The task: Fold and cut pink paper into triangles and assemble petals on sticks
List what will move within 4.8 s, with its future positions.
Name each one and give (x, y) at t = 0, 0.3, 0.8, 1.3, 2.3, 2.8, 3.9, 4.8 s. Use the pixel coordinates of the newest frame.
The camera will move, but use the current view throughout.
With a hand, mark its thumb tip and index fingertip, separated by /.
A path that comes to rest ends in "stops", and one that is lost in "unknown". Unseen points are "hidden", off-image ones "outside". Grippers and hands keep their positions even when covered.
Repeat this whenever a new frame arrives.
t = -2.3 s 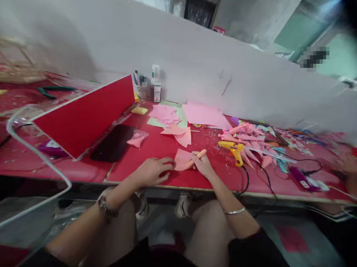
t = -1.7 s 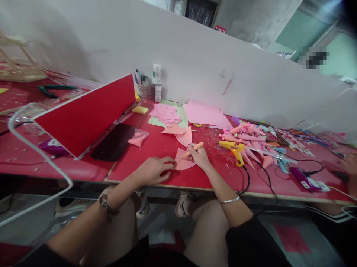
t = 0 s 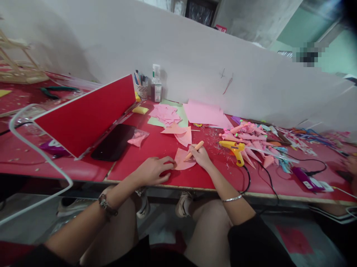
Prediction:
orange marker pen: (194, 151) (191, 145) (196, 144) (212, 151) (198, 153) (192, 145) (199, 147) (205, 157)
left hand: (169, 174)/(174, 171) (169, 174)/(174, 171) (169, 174)/(174, 171) (169, 173)/(172, 171) (169, 174)/(171, 172) (170, 174)/(171, 172) (176, 174)/(179, 166) (180, 175)/(183, 164)
right hand: (190, 147)/(191, 155) (186, 142)/(189, 150) (191, 140)/(190, 147) (210, 145)/(205, 153) (193, 150)/(197, 158) (187, 143)/(190, 150) (192, 144)/(190, 145) (197, 154)/(197, 151)

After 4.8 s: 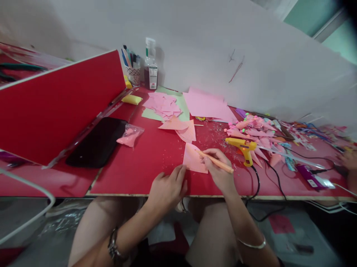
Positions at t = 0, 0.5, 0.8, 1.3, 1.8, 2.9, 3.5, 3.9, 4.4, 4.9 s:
orange marker pen: (215, 162) (205, 164) (205, 165) (199, 167) (204, 163) (200, 164) (206, 159) (214, 158) (201, 163) (203, 159)
right hand: (205, 157)/(204, 154) (196, 163)/(195, 163) (196, 165)/(194, 162) (193, 167)/(192, 167) (198, 163)/(197, 163) (194, 164)/(193, 165) (200, 158)/(199, 158) (209, 155)/(208, 154) (196, 161)/(193, 160) (199, 159)/(197, 157)

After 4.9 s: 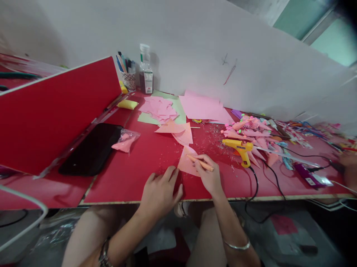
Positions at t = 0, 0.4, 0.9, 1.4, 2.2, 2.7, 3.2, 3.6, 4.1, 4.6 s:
orange marker pen: (200, 162) (203, 161) (195, 169) (197, 163) (200, 168) (196, 163) (200, 160) (197, 159) (225, 165) (251, 230)
left hand: (178, 183)/(178, 170) (179, 183)/(178, 170) (179, 183)/(178, 170) (178, 183)/(178, 171) (178, 183)/(178, 170) (178, 183)/(179, 171) (178, 183)/(179, 170) (177, 183)/(178, 170) (172, 176)/(175, 162) (206, 213)/(198, 161)
right hand: (196, 162)/(194, 160) (200, 160)/(196, 157) (192, 168)/(188, 165) (194, 163)/(190, 161) (194, 166)/(190, 161) (192, 163)/(188, 158) (197, 159)/(194, 152) (195, 159)/(192, 152) (234, 165)/(218, 160) (270, 214)/(236, 223)

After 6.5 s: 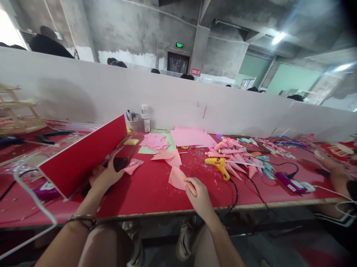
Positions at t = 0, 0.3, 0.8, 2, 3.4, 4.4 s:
orange marker pen: (191, 188) (184, 190) (166, 181) (142, 161) stops
pink fan-shaped paper piece: (177, 178) (177, 178) (177, 177) (182, 198) (173, 176) (172, 184)
right hand: (190, 188)/(184, 182) (181, 188)/(176, 184) (176, 188)/(176, 178) (188, 200)/(187, 204) (168, 195)/(174, 175) (177, 194)/(170, 190)

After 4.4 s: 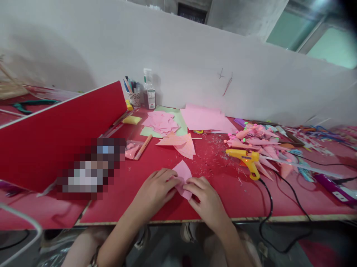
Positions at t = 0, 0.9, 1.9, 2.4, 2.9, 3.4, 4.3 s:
pink fan-shaped paper piece: (183, 179) (185, 179) (185, 179) (179, 175) (187, 187) (188, 183) (188, 182)
left hand: (174, 188)/(182, 181) (178, 189)/(179, 188) (176, 187)/(176, 188) (181, 186)/(179, 188) (174, 194)/(185, 189) (181, 196)/(187, 191) (182, 191)/(182, 192)
right hand: (190, 194)/(181, 188) (195, 187)/(195, 194) (193, 189)/(191, 190) (192, 191)/(184, 185) (201, 191)/(193, 190) (199, 199)/(194, 197) (200, 194)/(199, 196)

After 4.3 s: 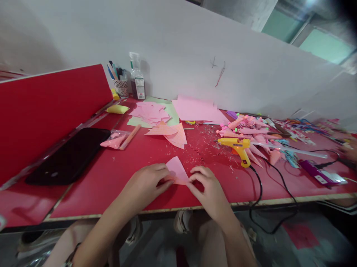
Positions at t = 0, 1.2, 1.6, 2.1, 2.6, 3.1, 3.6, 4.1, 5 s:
left hand: (171, 180)/(171, 181) (172, 179)/(166, 185) (175, 182)/(173, 180) (174, 177)/(165, 180) (174, 176)/(166, 182) (176, 178)/(165, 179) (167, 178)/(158, 183) (165, 178)/(159, 181) (177, 190)/(179, 177)
right hand: (190, 182)/(188, 185) (202, 180)/(198, 175) (187, 181)/(187, 184) (187, 180)/(189, 183) (190, 179)/(190, 183) (191, 178)/(190, 183) (190, 178)/(191, 183) (195, 180)/(192, 179) (175, 198)/(178, 174)

